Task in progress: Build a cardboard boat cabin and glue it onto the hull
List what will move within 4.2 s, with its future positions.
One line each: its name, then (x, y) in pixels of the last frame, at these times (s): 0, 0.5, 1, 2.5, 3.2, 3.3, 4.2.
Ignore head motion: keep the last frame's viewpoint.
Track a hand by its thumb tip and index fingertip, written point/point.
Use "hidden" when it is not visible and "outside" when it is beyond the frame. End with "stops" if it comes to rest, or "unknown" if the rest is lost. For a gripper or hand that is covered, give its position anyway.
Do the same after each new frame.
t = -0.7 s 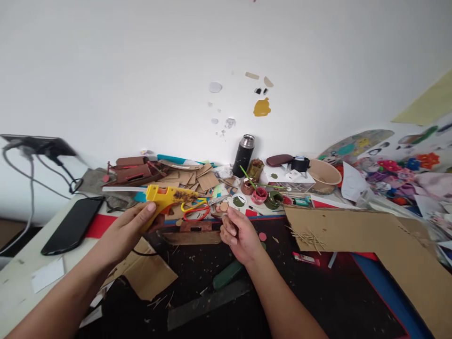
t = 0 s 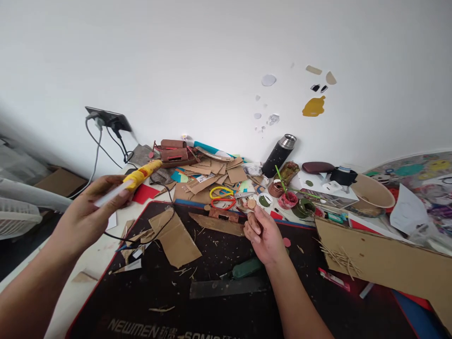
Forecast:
yellow hot glue gun: (141, 175) (165, 195) (178, 197) stops
small pink cardboard disc: (251, 204) (249, 204) (248, 204) (225, 225) stops
left hand: (131, 187)/(132, 183) (157, 200)/(160, 192) (173, 200)/(171, 194) (211, 224)/(220, 218) (210, 228)/(224, 229) stops
right hand: (254, 205)/(245, 208) (251, 206)/(243, 207) (250, 206)/(248, 214) (226, 231)/(226, 225) (226, 232)/(222, 225) (226, 233)/(222, 224) (229, 231)/(225, 224)

